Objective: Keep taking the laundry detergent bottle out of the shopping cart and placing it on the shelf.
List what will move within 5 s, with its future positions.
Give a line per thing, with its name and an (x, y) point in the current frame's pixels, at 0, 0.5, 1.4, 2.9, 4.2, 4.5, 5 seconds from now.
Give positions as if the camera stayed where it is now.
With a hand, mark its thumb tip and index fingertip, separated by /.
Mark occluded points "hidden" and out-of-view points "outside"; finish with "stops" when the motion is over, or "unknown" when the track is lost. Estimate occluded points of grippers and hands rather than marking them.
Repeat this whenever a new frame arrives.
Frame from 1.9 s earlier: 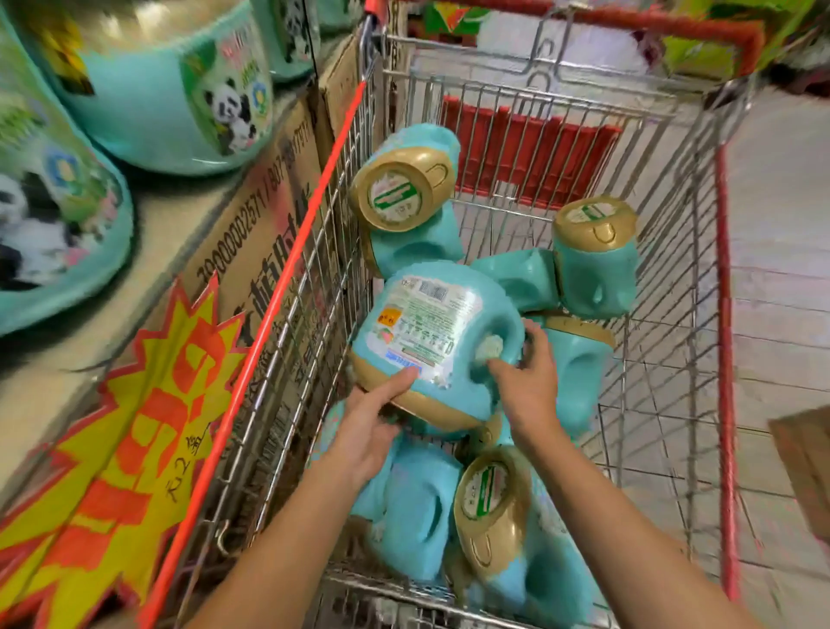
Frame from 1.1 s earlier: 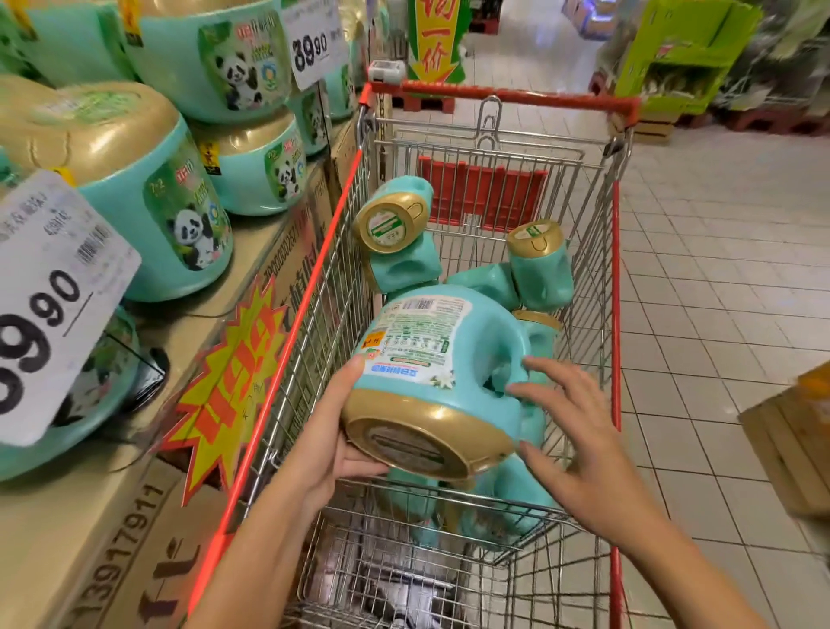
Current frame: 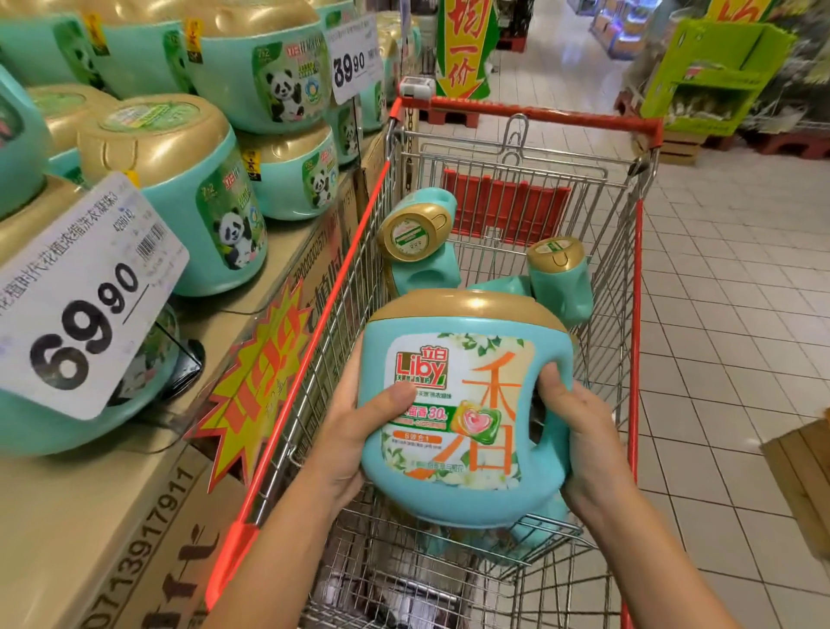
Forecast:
teal detergent bottle with gold lid: (467, 405) (432, 446) outside hidden hidden hidden hidden
left hand: (423, 409)/(409, 339) (387, 467)/(352, 392) unknown
right hand: (534, 370)/(513, 385) (488, 433)/(474, 387) unknown

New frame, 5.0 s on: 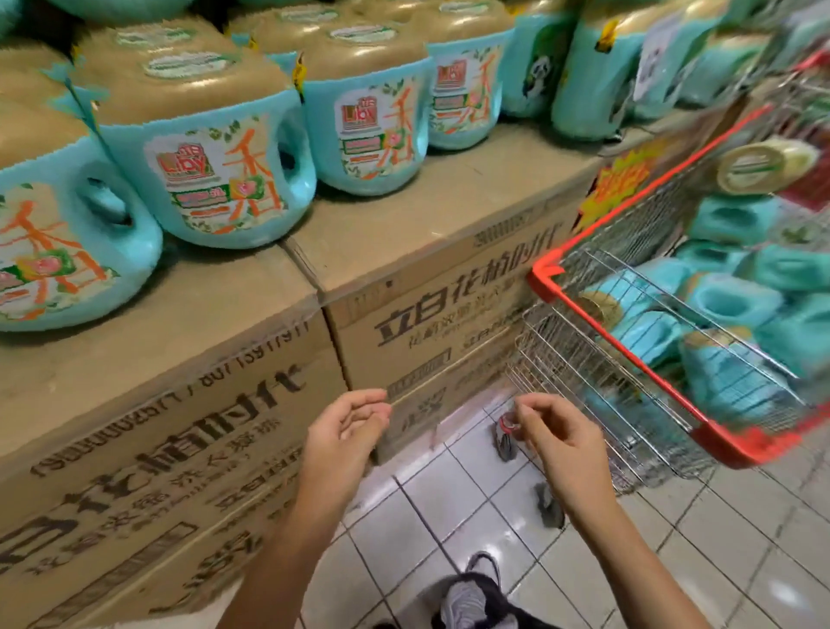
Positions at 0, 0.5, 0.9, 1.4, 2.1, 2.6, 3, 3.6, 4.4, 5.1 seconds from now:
teal detergent bottle with gold lid: (726, 374) (726, 374) (726, 374) (720, 364) (719, 369) (775, 270) (801, 232) (772, 220) (765, 215) (630, 244)
left hand: (382, 414)/(391, 396) (549, 355)/(558, 343) (641, 269)/(654, 259) (748, 308)/(720, 309) (764, 321)/(726, 324) (781, 217)/(783, 212) (796, 182)/(792, 205) (799, 194)/(773, 185) (771, 192)/(735, 186) (604, 232)/(566, 233)
right hand: (519, 411)/(511, 409) (683, 407)/(680, 398) (757, 324)/(762, 311) (773, 356)/(783, 369) (755, 356)/(754, 369) outside/(801, 289) outside/(825, 248) (745, 238)/(811, 209) outside (679, 217)/(672, 205)

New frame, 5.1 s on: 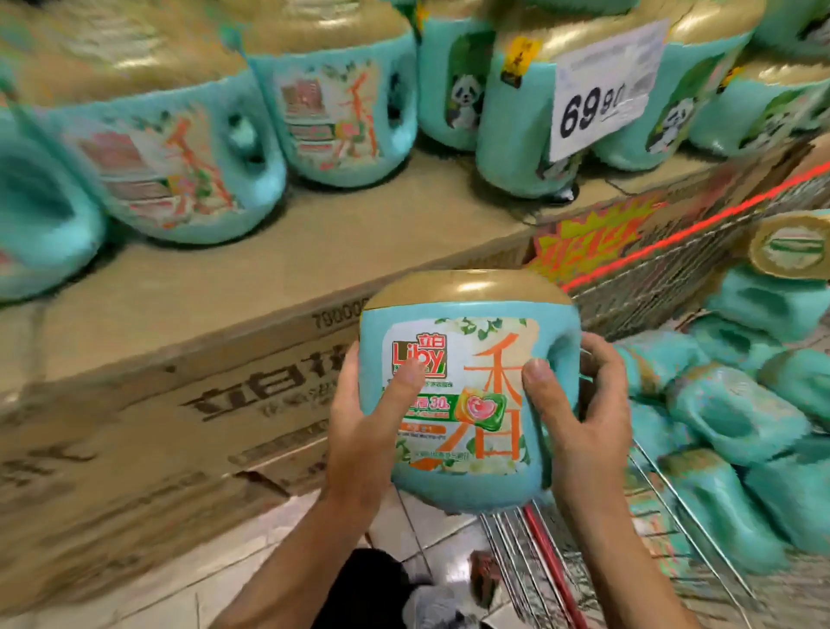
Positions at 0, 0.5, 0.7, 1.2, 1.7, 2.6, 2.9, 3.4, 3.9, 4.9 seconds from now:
teal detergent bottle with gold lid: (469, 386) outside outside outside outside outside outside outside outside hidden
left hand: (406, 375)/(398, 345) outside outside unknown
right hand: (521, 377)/(547, 339) outside/(42, 452) outside outside outside outside outside outside outside outside

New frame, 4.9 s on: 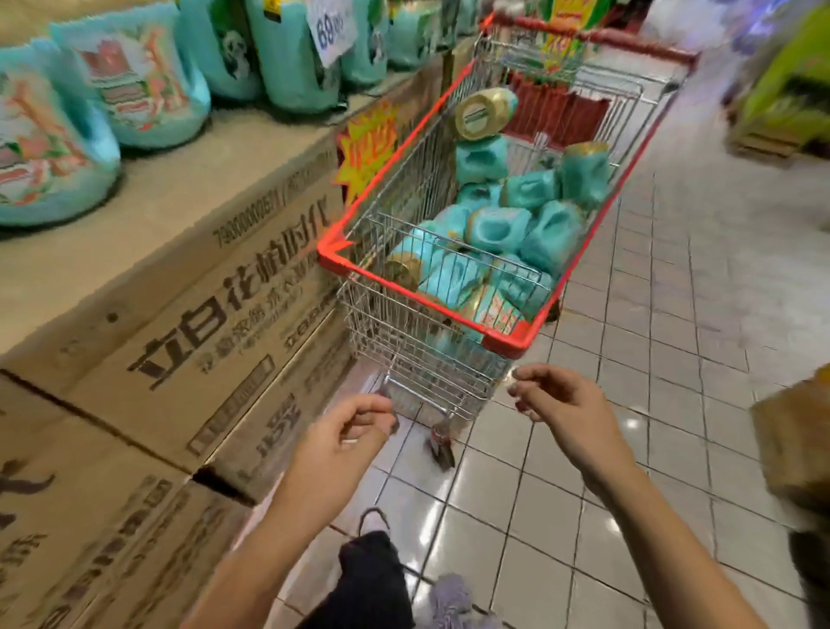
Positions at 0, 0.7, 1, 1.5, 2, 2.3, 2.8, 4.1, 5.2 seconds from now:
teal detergent bottle with gold lid: (585, 174) (585, 174) (585, 174) (587, 167) (586, 169) (567, 149) (567, 130) (571, 103) (436, 233)
left hand: (389, 422)/(397, 410) (480, 199)/(484, 193) (522, 201)/(524, 197) (588, 189)/(552, 178) (563, 166)/(553, 167) (537, 146)/(532, 153) (522, 143)/(524, 152) (540, 103)/(525, 120) (445, 268)/(360, 265)
right hand: (516, 387)/(511, 379) (559, 206)/(559, 195) (590, 170)/(589, 164) (614, 174)/(615, 157) (616, 172)/(612, 162) (611, 169)/(610, 159) (602, 128)/(568, 143) (586, 116)/(564, 116) (459, 250)/(407, 204)

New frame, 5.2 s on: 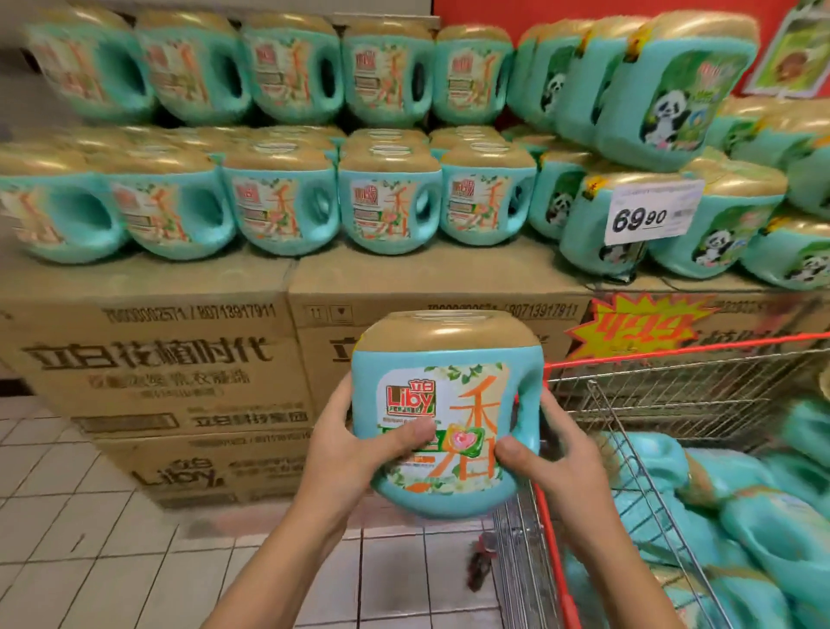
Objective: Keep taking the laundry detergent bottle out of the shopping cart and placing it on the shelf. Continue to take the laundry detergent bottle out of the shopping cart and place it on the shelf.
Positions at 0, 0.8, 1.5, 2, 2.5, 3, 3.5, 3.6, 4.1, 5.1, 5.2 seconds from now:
teal detergent bottle with gold lid: (447, 411) (499, 221) (495, 204) stops
teal detergent bottle with gold lid: (640, 513) (640, 513) (640, 513) (640, 513) (640, 513) (635, 519) (686, 536) (710, 549) (780, 494) (737, 402) (741, 402)
left hand: (433, 443)/(403, 385) (493, 247)/(454, 205) (486, 244)/(444, 216) (550, 306)/(560, 296) (669, 429)/(674, 420) (634, 482)/(656, 442) (628, 488)/(654, 460) (628, 492)/(647, 472) (707, 454)/(699, 470) (714, 382)/(727, 397) (715, 380)/(734, 388)
right hand: (494, 452)/(509, 381) (520, 261)/(549, 222) (519, 250)/(546, 242) (618, 355)/(615, 344) (724, 526)/(730, 529) (638, 527)/(686, 558) (725, 570)/(746, 571) (755, 581)/(773, 574) (825, 553)/outside (744, 433)/outside (738, 434)/outside

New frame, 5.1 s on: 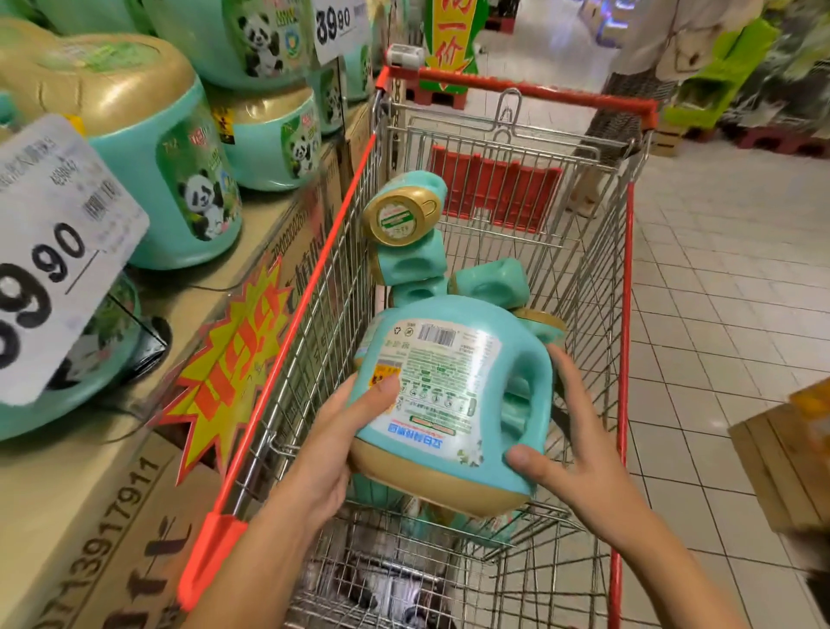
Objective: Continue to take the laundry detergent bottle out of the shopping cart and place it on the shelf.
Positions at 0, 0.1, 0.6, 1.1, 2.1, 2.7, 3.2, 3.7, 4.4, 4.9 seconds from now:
teal detergent bottle with gold lid: (447, 402) (452, 402) (461, 404) (474, 402) (481, 449) (458, 510) (404, 427) (179, 627) hidden hidden
left hand: (406, 396)/(408, 371) (414, 405)/(411, 366) (460, 462)/(408, 341) (528, 499)/(479, 375) (432, 442)/(407, 368) (455, 496)/(440, 356) (358, 486)/(343, 384) outside/(152, 532) unknown
right hand: (509, 458)/(539, 344) (497, 454)/(540, 342) (513, 393)/(506, 350) (493, 413)/(481, 373) (580, 431)/(533, 283) (478, 413)/(502, 434) (517, 378)/(475, 391) (326, 447)/(305, 456) unknown

